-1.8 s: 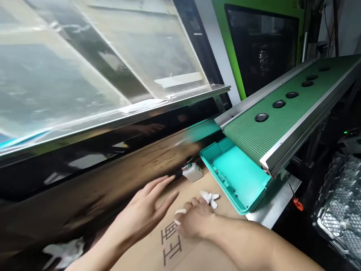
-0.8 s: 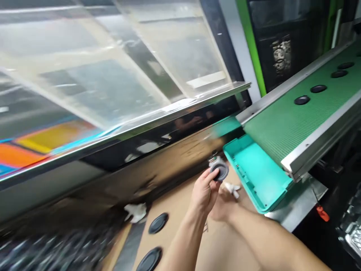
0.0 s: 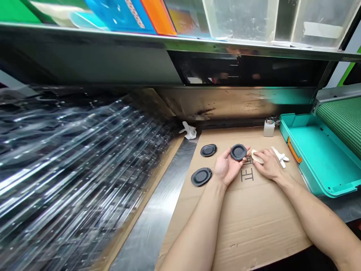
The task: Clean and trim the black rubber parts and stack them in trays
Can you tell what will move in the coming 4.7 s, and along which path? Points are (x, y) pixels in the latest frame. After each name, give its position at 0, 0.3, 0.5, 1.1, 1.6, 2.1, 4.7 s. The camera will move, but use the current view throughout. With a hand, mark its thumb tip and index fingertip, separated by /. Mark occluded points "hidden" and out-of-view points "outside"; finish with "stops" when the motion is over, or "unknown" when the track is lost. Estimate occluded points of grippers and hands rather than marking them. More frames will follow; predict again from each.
black oval rubber part: (239, 152) (240, 155) (241, 157) (248, 154) (255, 158) (250, 156) hidden
cream half-round sponge: (256, 157) (245, 157) (248, 153) (259, 153) hidden hidden hidden
left hand: (232, 147)/(242, 144) (235, 147)/(245, 145) (238, 149)/(248, 148) (257, 156)/(242, 140) (267, 165)/(242, 138) (262, 160)/(234, 137) unknown
right hand: (254, 160)/(253, 154) (248, 164)/(245, 155) (247, 165)/(242, 157) (257, 160)/(255, 157) (257, 161)/(255, 154) (262, 144)/(255, 148) outside

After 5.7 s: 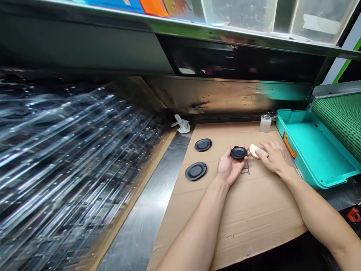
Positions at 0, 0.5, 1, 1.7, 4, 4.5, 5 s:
black oval rubber part: (239, 153) (238, 154) (243, 153) (238, 152) (255, 157) (250, 156) (243, 156)
cream half-round sponge: (255, 151) (258, 156) (260, 162) stops
small white cloth: (282, 153) (282, 153) (270, 148) (269, 146) hidden hidden (258, 123)
left hand: (231, 147)/(243, 145) (233, 147)/(241, 145) (254, 156)/(228, 134) (233, 146)/(237, 142) (248, 151)/(257, 153) (244, 150)/(251, 150) (237, 148)/(247, 148)
right hand: (258, 152)/(259, 145) (257, 157)/(257, 151) (271, 151)/(269, 146) (268, 149)/(265, 143) (277, 83)/(267, 107) (268, 111)/(269, 113) (261, 121)/(258, 123)

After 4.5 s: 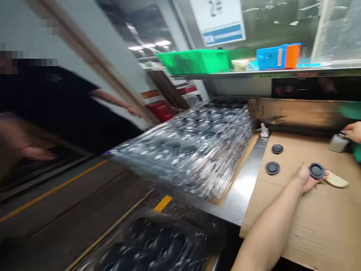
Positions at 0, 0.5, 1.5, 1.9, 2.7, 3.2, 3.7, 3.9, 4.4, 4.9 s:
black oval rubber part: (316, 171) (310, 169) (308, 169) (308, 169) (308, 171) (306, 168) (304, 168) (304, 167) (312, 175) (312, 173)
small white cloth: hidden (336, 143) (316, 165) (317, 166) (316, 167) (343, 165) (341, 164) (339, 165) (322, 172) (321, 171)
left hand: (310, 164)/(320, 166) (304, 161)/(315, 163) (306, 163)/(315, 165) (306, 164)/(314, 165) (307, 164)/(316, 164) (300, 162)/(311, 162) (298, 161)/(309, 162) (298, 160)/(308, 162) (312, 164)/(317, 167) (313, 165)/(316, 166)
right hand: (340, 131)/(340, 133) (337, 141)/(331, 142) (311, 168)/(309, 170) (310, 168)/(308, 170) (309, 168)/(308, 170) (338, 161)/(333, 160) (336, 161)/(332, 160) (332, 161)/(328, 160) (314, 169)/(310, 169) (312, 169)/(309, 168)

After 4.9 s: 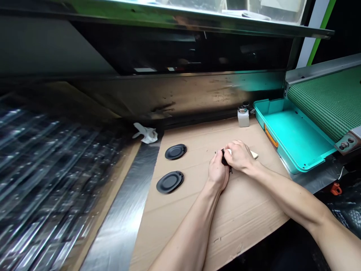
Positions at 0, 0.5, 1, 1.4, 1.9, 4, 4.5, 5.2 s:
black oval rubber part: (225, 158) (223, 159) (219, 156) (218, 156) (217, 156) hidden hidden hidden
black oval rubber part: hidden outside outside outside outside outside outside (319, 81)
small white cloth: (228, 152) (225, 156) (251, 135) (252, 135) (259, 142) stops
left hand: (221, 149)/(228, 148) (221, 149)/(227, 149) (208, 152)/(222, 146) stops
right hand: (225, 152)/(223, 153) (223, 154)/(221, 155) (249, 133)/(246, 133) (250, 135)/(249, 134) (221, 158)/(218, 145) unknown

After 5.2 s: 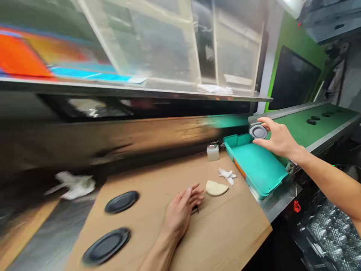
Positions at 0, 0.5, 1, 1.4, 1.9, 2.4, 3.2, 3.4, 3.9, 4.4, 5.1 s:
black oval rubber part: (259, 132) (187, 189) (181, 196) (182, 197) (189, 199) (186, 197) (187, 199) (188, 198) (190, 196) (190, 199) (189, 195)
small white cloth: (227, 175) (227, 175) (220, 172) (220, 170) (196, 192) (184, 200) (212, 173) (208, 178) (186, 203) (192, 188) (188, 197)
left hand: (195, 188)/(199, 185) (174, 188)/(183, 176) (169, 190)/(188, 180) (172, 192)/(190, 186) (183, 188)/(195, 190) (182, 190)/(191, 191) (178, 193)/(197, 187) (178, 192)/(197, 187) (181, 192)/(196, 186) stops
right hand: (255, 140)/(257, 120) (177, 203)/(185, 178) (222, 164)/(219, 164) (216, 173)/(214, 173) (190, 196)/(189, 197) (188, 198)/(185, 202) (210, 173)/(208, 172) (205, 179)/(202, 177) (188, 205)/(186, 204) (192, 192)/(192, 194) (187, 204)/(186, 206)

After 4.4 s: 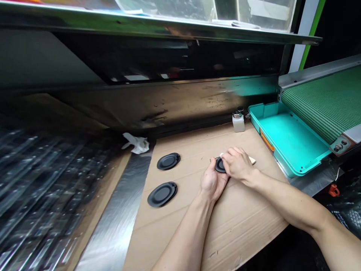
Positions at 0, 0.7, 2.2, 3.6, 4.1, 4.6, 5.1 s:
black oval rubber part: (221, 165) (220, 161) (217, 165) (213, 160) (218, 160) stops
cream half-round sponge: (252, 160) (252, 160) (218, 157) (250, 159) stops
small white cloth: (222, 156) (219, 163) (258, 148) (236, 146) (225, 160) (217, 165) (221, 159)
left hand: (214, 159)/(224, 156) (214, 158)/(226, 156) (213, 156)/(224, 150) (203, 156)/(215, 151) (210, 154)/(221, 151) (208, 155)/(219, 152) (210, 157)/(221, 153)
right hand: (222, 159)/(223, 161) (218, 170)/(218, 171) (221, 161)/(222, 154) (239, 151)/(238, 151) (223, 163)/(220, 162) (222, 168)/(217, 167) (222, 166)/(219, 165)

